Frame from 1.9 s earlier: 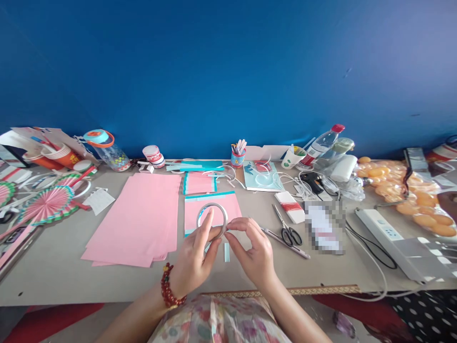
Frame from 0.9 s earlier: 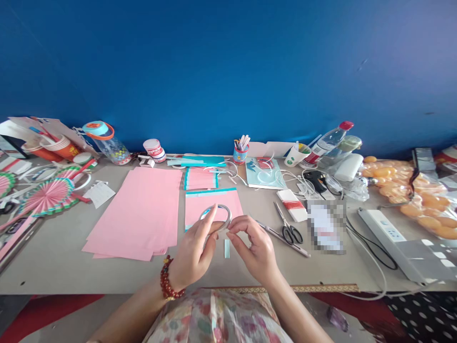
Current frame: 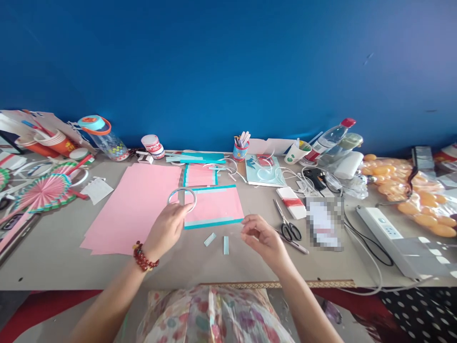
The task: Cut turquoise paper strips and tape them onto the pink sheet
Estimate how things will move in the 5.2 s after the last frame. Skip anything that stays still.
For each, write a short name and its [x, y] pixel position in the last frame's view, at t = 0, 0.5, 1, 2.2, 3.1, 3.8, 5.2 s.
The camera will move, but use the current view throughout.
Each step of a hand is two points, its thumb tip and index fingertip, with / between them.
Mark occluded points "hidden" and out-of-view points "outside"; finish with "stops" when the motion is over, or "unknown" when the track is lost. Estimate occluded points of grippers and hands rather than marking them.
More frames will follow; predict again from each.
left hand: [183, 214]/[193, 204] [234, 255]/[226, 243] [223, 247]/[222, 245] [215, 251]/[218, 248] [220, 248]/[222, 246] [220, 248]/[222, 246] [200, 226]/[203, 221]
right hand: [244, 234]/[245, 233] [251, 232]/[253, 234] [234, 243]/[237, 248] [230, 245]/[231, 250] [230, 244]/[230, 248] [231, 243]/[229, 248] [239, 239]/[237, 238]

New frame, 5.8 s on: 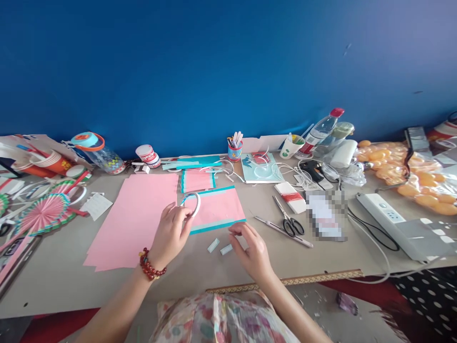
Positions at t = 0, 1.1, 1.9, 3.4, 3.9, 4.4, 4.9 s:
white tape roll: [190, 205] [211, 218] [211, 220] [189, 219] stops
left hand: [191, 218]/[194, 216] [216, 234]/[223, 232] [216, 232]/[218, 237] [226, 259]/[232, 256] [227, 259]/[233, 254] stops
right hand: [233, 235]/[229, 232] [229, 233]/[228, 228] [227, 233]/[226, 237] [239, 243]/[238, 247] [239, 243]/[237, 247] [241, 243]/[239, 244] [241, 242]/[235, 240]

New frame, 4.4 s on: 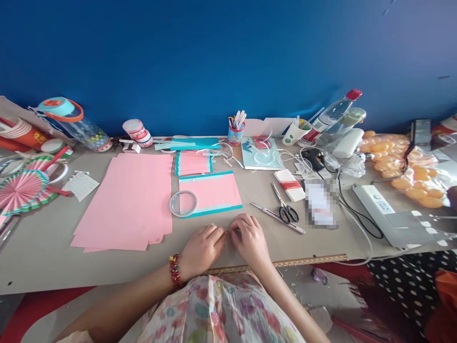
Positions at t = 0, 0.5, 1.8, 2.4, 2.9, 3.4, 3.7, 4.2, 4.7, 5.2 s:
black-handled scissors: [283, 206] [283, 206] [284, 206] [290, 207] [246, 216] [228, 221] [230, 216] [231, 246] stops
short turquoise paper strip: [226, 232] [228, 230] [225, 239] [226, 241] [225, 236] [217, 236] [218, 226] [212, 222] [214, 225] [216, 224]
left hand: [223, 241]/[228, 237] [222, 243]/[229, 237] [224, 239]/[224, 238] [225, 238]/[225, 241] [228, 233]/[226, 229] [223, 230]/[222, 230] [219, 227]/[216, 230] [212, 222]/[206, 230] [214, 225]/[208, 231] [216, 226]/[211, 230]
right hand: [236, 228]/[234, 230] [237, 228]/[230, 226] [288, 207]/[295, 210] [294, 214]/[299, 218] [249, 233]/[246, 207] [225, 233]/[228, 215] [224, 227]/[229, 211] [238, 268]/[227, 248] stops

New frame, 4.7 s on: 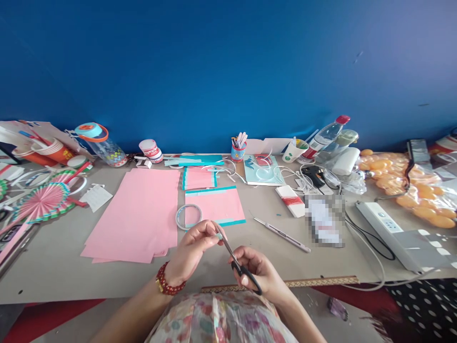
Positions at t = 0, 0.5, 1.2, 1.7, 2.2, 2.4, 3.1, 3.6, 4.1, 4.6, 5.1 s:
short turquoise paper strip: [218, 236] [220, 236] [220, 236] [220, 236] [221, 238] [221, 239] [223, 241] stops
left hand: [219, 237]/[213, 242] [220, 237]/[215, 241] [221, 237]/[215, 242] [220, 237]/[215, 243] [220, 238]/[215, 242] [220, 238]/[215, 242] [221, 240]/[217, 245] [223, 243]/[217, 248] stops

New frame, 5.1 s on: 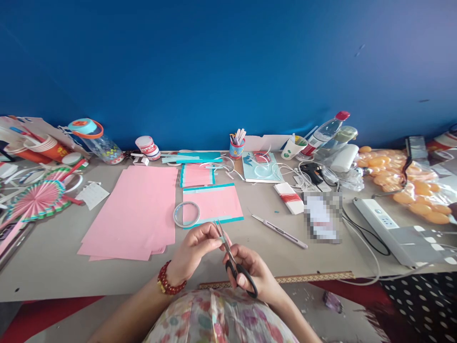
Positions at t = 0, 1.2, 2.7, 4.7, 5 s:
black-handled scissors: [231, 258] [246, 251] [240, 239] [288, 223] [281, 220]
short turquoise paper strip: [221, 239] hidden hidden [226, 257] [226, 257]
left hand: [221, 240]/[216, 246] [224, 242]/[227, 244] [228, 234]/[231, 234] unknown
right hand: [239, 280]/[226, 264] [258, 275]/[239, 258] [242, 252]/[243, 233] [292, 227]/[294, 218] [287, 226]/[292, 225]

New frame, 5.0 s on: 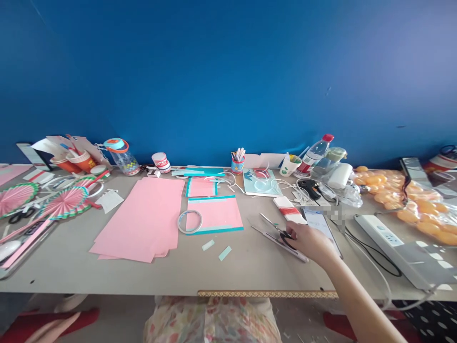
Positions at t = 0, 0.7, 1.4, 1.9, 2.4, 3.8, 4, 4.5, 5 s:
short turquoise paper strip: [225, 253] [225, 253] [225, 253] [221, 264] [226, 237] [228, 209] [226, 209] [220, 214] [217, 216]
right hand: [286, 237]/[291, 236] [231, 253]/[225, 249] [236, 246]/[227, 247] [227, 262]/[224, 261] [230, 237]/[231, 239] [231, 208]/[231, 208] [231, 208]/[230, 209] [226, 212]/[226, 213] [225, 215]/[222, 215]

